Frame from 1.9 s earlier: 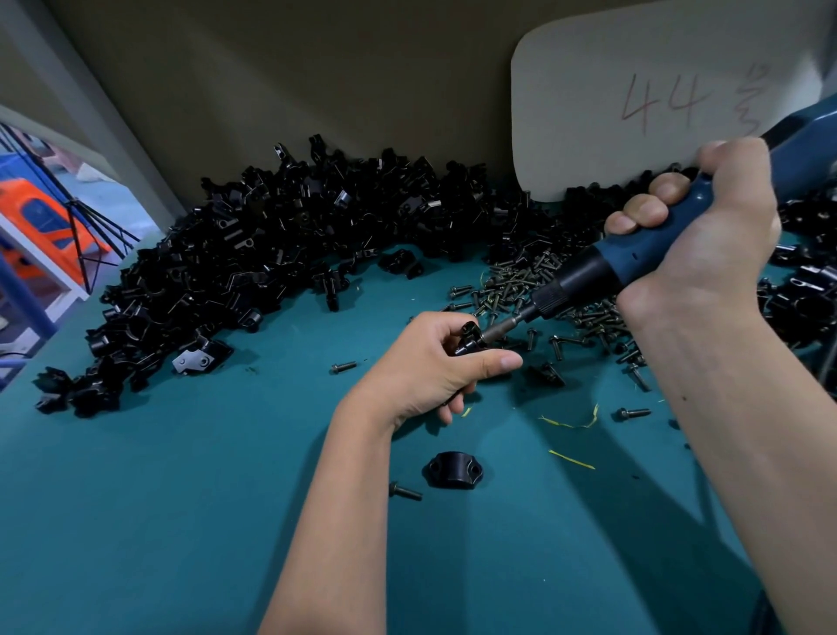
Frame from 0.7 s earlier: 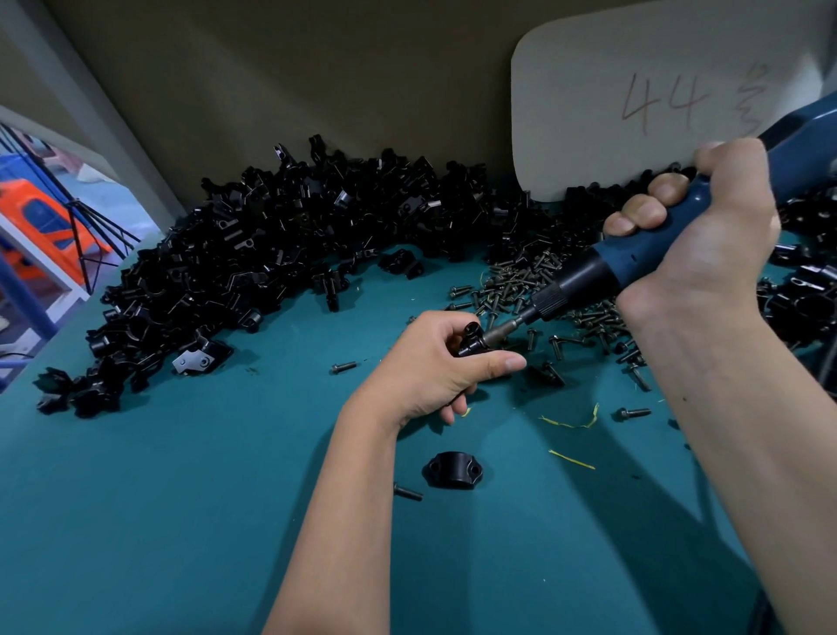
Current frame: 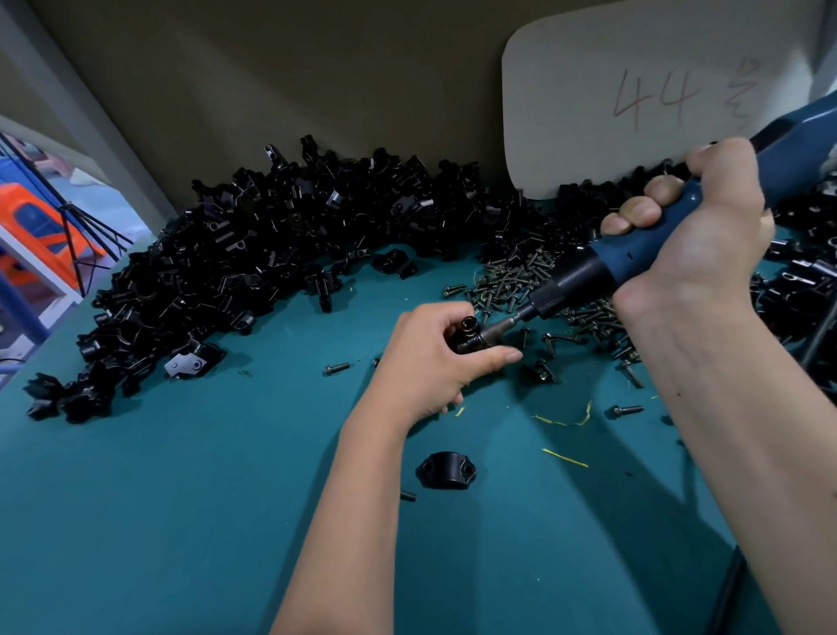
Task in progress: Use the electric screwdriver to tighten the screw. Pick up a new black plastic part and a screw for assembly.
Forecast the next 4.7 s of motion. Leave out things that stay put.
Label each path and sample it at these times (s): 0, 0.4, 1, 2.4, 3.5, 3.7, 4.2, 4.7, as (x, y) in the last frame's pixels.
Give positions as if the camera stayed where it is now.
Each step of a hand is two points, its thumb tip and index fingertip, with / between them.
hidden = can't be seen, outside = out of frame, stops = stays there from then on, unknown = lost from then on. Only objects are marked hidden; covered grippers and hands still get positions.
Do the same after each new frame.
blue electric screwdriver: (654, 238) (686, 237) (522, 287) (518, 359) stops
black plastic clamp assembly: (466, 336) (402, 297) (414, 314) hidden hidden hidden hidden hidden
black plastic clamp base: hidden hidden hidden hidden hidden hidden (430, 273) (463, 299)
black plastic clamp cap: hidden hidden hidden hidden hidden (522, 226) (532, 210) (487, 248)
left hand: (519, 349)/(460, 351) (442, 266)/(423, 303) (407, 263)/(414, 297) outside (542, 216)/(556, 208) (410, 280)/(420, 247) (447, 283)/(416, 265) (472, 329)/(459, 271)
right hand: (668, 165)/(686, 180) (729, 139)/(710, 180) (499, 244)/(532, 252) outside (573, 218)/(563, 213) (515, 211)/(498, 216) (541, 189)/(508, 222) (493, 256)/(485, 239)

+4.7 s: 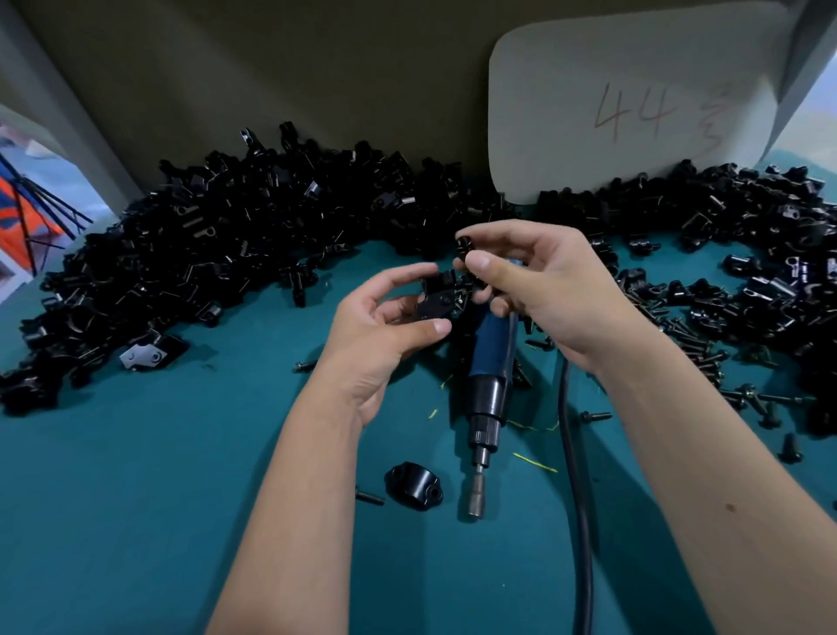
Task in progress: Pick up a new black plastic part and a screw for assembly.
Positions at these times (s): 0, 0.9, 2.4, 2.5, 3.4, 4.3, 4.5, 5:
black plastic clamp base: (441, 300) (434, 290) (325, 298) (326, 299) (423, 306) (435, 292) (450, 284) (461, 290)
black plastic clamp cap: (467, 250) (446, 266) (331, 264) (334, 266) (441, 280) (451, 282) (461, 273) (472, 280)
left hand: (448, 331)/(438, 272) (442, 298)/(436, 265) (321, 260)/(323, 268) (325, 261)/(327, 269) (434, 280)/(435, 272) (442, 282)/(436, 272) (462, 288)/(454, 270) (475, 298)/(465, 280)
right hand: (473, 258)/(465, 241) (456, 282)/(446, 247) (408, 310)/(395, 309) (409, 310)/(395, 309) (478, 263)/(478, 268) (483, 240)/(512, 262) (472, 246)/(504, 273) (476, 244)/(507, 276)

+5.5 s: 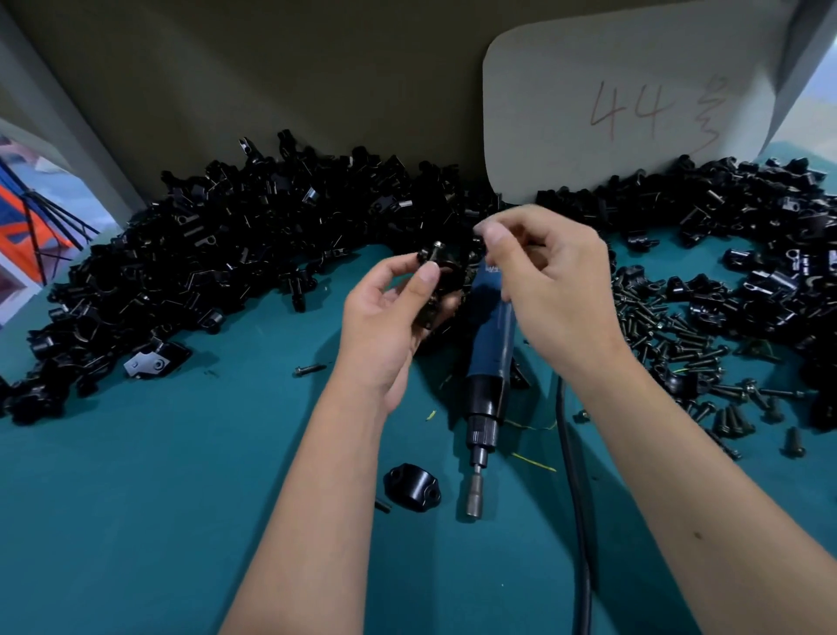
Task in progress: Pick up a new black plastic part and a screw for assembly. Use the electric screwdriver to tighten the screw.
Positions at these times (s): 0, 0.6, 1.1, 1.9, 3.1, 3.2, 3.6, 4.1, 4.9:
black plastic clamp base: (430, 291) (431, 315) (425, 316) (430, 327) (439, 304) (440, 302) (456, 284) (452, 286) (404, 303)
black plastic clamp cap: (447, 272) (452, 295) (449, 293) (457, 309) (453, 287) (454, 285) (467, 279) (463, 281) (418, 286)
small metal screw: (437, 249) (435, 265) (430, 265) hidden hidden hidden hidden hidden (400, 262)
small metal screw: hidden (457, 273) (452, 267) hidden (446, 259) (445, 259) (457, 270) (455, 271) (436, 280)
left hand: (434, 273)/(432, 267) (449, 276)/(454, 282) (444, 274)/(470, 278) (451, 290)/(470, 288) (445, 281)/(437, 276) (447, 282)/(441, 274) (471, 291)/(458, 286) (465, 296)/(452, 286) (404, 280)/(407, 285)
right hand: (493, 225)/(477, 240) (454, 266)/(479, 279) (463, 268)/(450, 272) (449, 276)/(490, 291) (457, 261)/(452, 258) (456, 258)/(442, 249) (460, 252)/(483, 282) (462, 262)/(471, 277) (458, 304)/(524, 272)

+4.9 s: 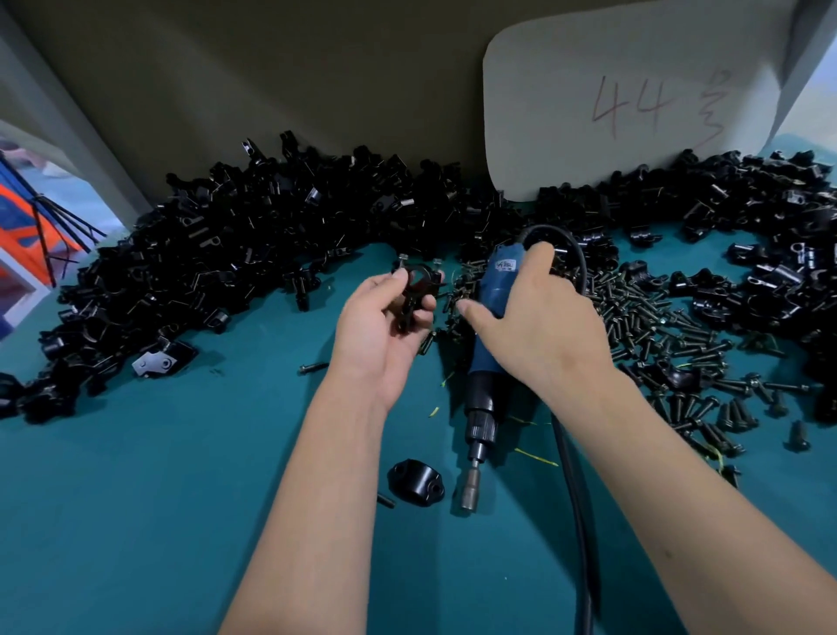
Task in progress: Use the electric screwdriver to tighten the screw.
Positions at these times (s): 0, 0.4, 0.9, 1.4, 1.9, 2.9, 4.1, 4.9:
blue electric screwdriver: (487, 356) (511, 300) (625, 235) (655, 243) (651, 239) (647, 243) (653, 229) hidden
black plastic clamp base: (407, 301) (392, 312) (422, 340) (442, 357) (454, 365) (441, 360) (444, 369) hidden
black plastic clamp cap: (420, 284) (405, 296) (438, 334) (456, 355) (465, 359) (457, 357) (457, 366) hidden
small metal screw: (402, 261) (405, 270) (437, 310) (471, 352) (478, 353) (471, 354) hidden hidden
small metal screw: (438, 278) (430, 287) (448, 327) (468, 369) hidden hidden hidden hidden
left hand: (406, 278)/(409, 283) (396, 273)/(403, 294) (437, 312)/(430, 330) (456, 335)/(448, 342) (468, 342)/(464, 351) (473, 332)/(466, 347) (476, 344)/(470, 367) unknown
right hand: (460, 301)/(526, 269) (492, 245)/(513, 253) (626, 177)/(625, 186) (675, 154)/(669, 189) (656, 166)/(673, 185) (650, 176)/(665, 192) (671, 140)/(670, 170) unknown

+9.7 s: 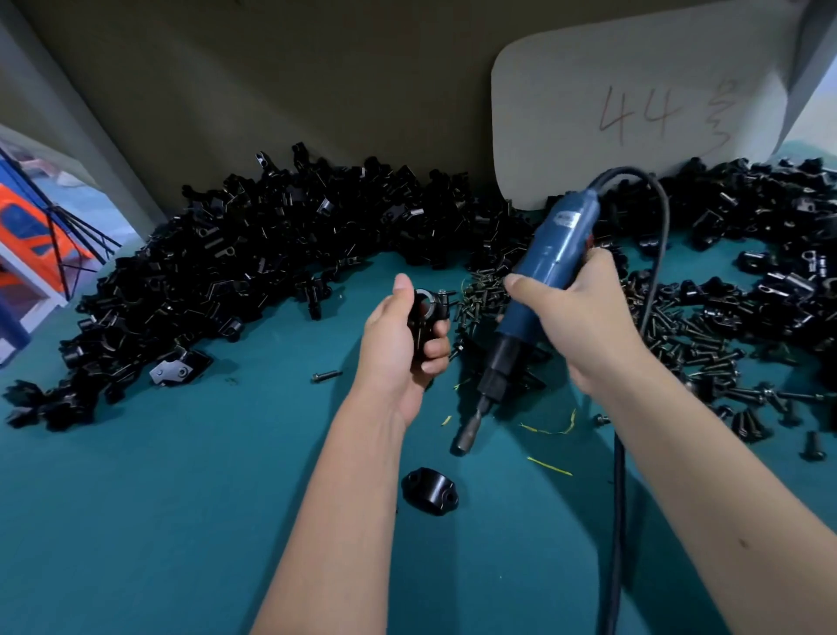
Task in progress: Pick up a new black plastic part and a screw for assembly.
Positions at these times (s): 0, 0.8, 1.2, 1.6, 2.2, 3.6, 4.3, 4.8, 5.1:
blue electric screwdriver: (531, 304) (505, 367) stops
black plastic clamp base: (420, 327) (563, 286) outside hidden hidden hidden hidden hidden hidden
black plastic clamp cap: (429, 310) (585, 281) outside hidden hidden hidden hidden hidden hidden
black plastic clamp cap: hidden hidden hidden hidden hidden (507, 238) (482, 251) (494, 261) (473, 262)
left hand: (408, 275)/(421, 305) (585, 265)/(571, 298) outside (805, 311)/(801, 299) (637, 266)/(673, 259) (463, 316)/(445, 272) (459, 289)/(446, 260) (467, 304)/(454, 265) (468, 299)/(450, 260)
right hand: (507, 278)/(551, 265) (580, 295)/(579, 283) outside outside (671, 261)/(639, 247) (492, 258)/(489, 224) (472, 266)/(465, 226) (481, 236)/(473, 222) (466, 260)/(463, 250)

